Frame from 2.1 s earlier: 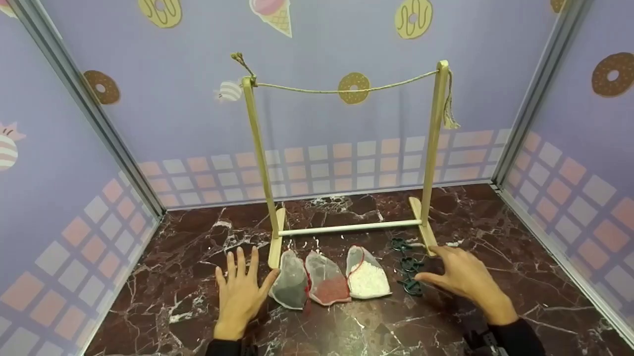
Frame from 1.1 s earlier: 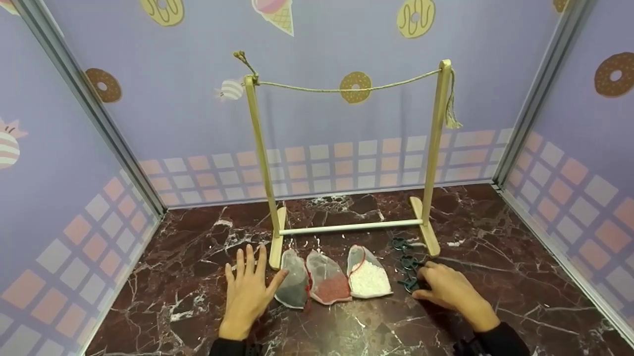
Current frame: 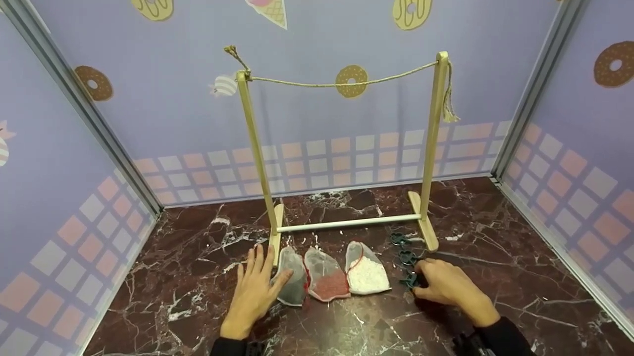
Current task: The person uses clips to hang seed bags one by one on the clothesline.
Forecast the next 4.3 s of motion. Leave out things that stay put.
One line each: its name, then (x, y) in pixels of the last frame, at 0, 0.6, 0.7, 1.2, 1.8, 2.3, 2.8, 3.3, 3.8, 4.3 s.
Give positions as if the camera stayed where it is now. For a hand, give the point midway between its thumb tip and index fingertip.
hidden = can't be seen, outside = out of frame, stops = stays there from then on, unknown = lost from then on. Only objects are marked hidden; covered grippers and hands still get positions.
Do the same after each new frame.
dark green clip: (409, 280) (376, 286) (375, 288) (364, 295) (362, 293) (361, 289) (341, 273) (326, 262) (325, 257) (315, 259)
left hand: (277, 254) (328, 275) (337, 281) (350, 291) (350, 289) (346, 286) (329, 273) (315, 261) (313, 253) (306, 254)
right hand: (413, 278) (377, 283) (371, 285) (364, 293) (362, 288) (363, 284) (375, 258) (368, 247) (359, 253) (365, 253)

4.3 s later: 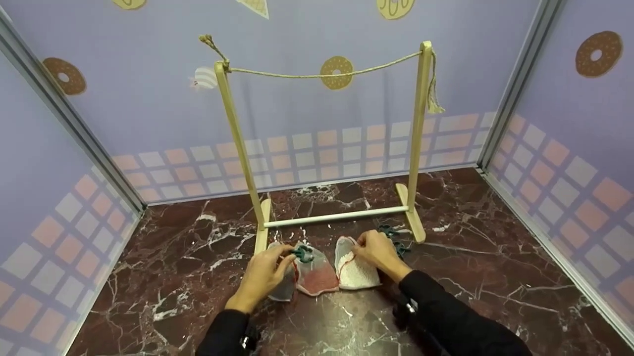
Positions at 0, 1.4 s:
mesh bag of white seeds: (356, 267) (391, 135)
dark green clip: (302, 254) (319, 103)
left hand: (293, 249) (306, 101)
right hand: (353, 246) (388, 112)

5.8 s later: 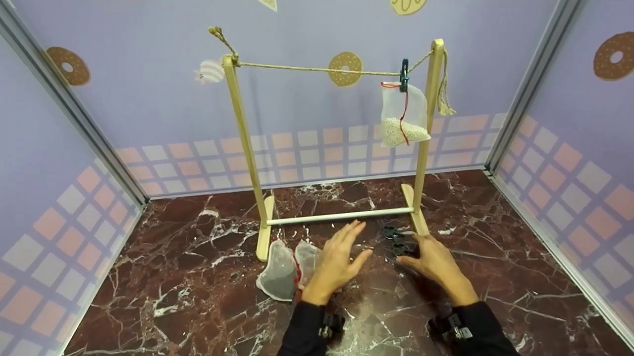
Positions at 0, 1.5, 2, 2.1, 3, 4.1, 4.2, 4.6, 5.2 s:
dark green clip: (404, 250) (375, 252) (370, 256) (369, 256) (365, 250) (364, 244) (365, 244) (367, 239) (370, 238)
left hand: (364, 233) (364, 247) (366, 253) (366, 253) (363, 247) (360, 245) (358, 244) (344, 233) (300, 236)
right hand: (402, 244) (378, 250) (372, 254) (372, 254) (372, 246) (371, 240) (372, 239) (377, 236) (378, 234)

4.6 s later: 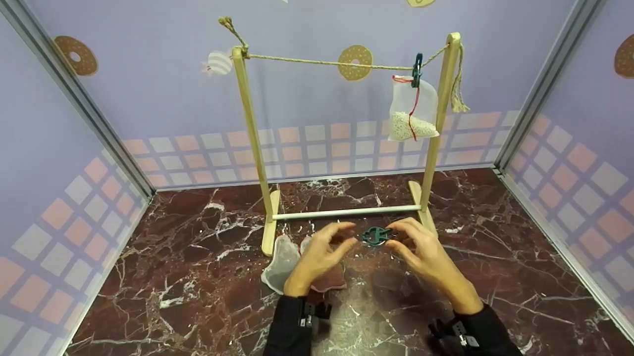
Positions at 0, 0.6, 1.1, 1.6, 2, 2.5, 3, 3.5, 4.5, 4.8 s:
mesh bag of red seeds: (325, 273) (325, 273) (325, 264) (329, 264) (331, 264) (334, 261) (335, 259) (339, 257) (380, 220) hidden
dark green clip: (374, 236) (377, 236) (377, 236) (377, 237) (377, 236) (377, 237) (377, 238) (377, 237) (390, 205) hidden
left hand: (351, 230) (306, 232) (309, 243) (312, 252) (314, 255) (314, 252) (318, 246) (323, 242) (332, 200) unknown
right hand: (384, 234) (385, 232) (385, 232) (385, 232) (384, 233) (384, 233) (384, 234) (385, 234) (399, 205) unknown

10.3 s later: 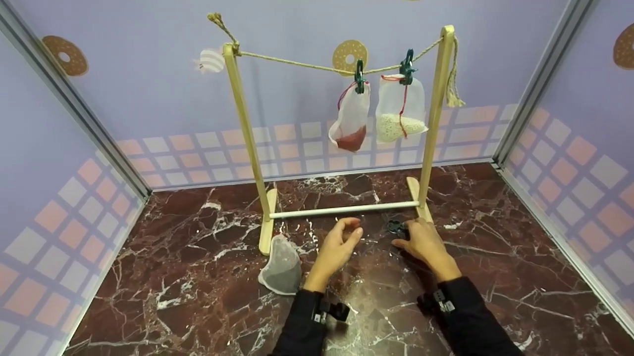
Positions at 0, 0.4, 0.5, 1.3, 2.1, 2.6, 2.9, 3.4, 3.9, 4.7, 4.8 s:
dark green clip: (398, 228) (397, 228) (397, 228) (370, 232) (361, 236) (359, 230) (360, 230) (359, 228) (361, 227) (366, 223) (366, 223)
left hand: (356, 221) (359, 225) (357, 225) (357, 225) (361, 234) (356, 227) (357, 228) (357, 227) (358, 226) (340, 218) (333, 215)
right hand: (396, 228) (395, 232) (396, 232) (376, 231) (368, 232) (366, 225) (365, 226) (364, 225) (367, 223) (375, 219) (375, 218)

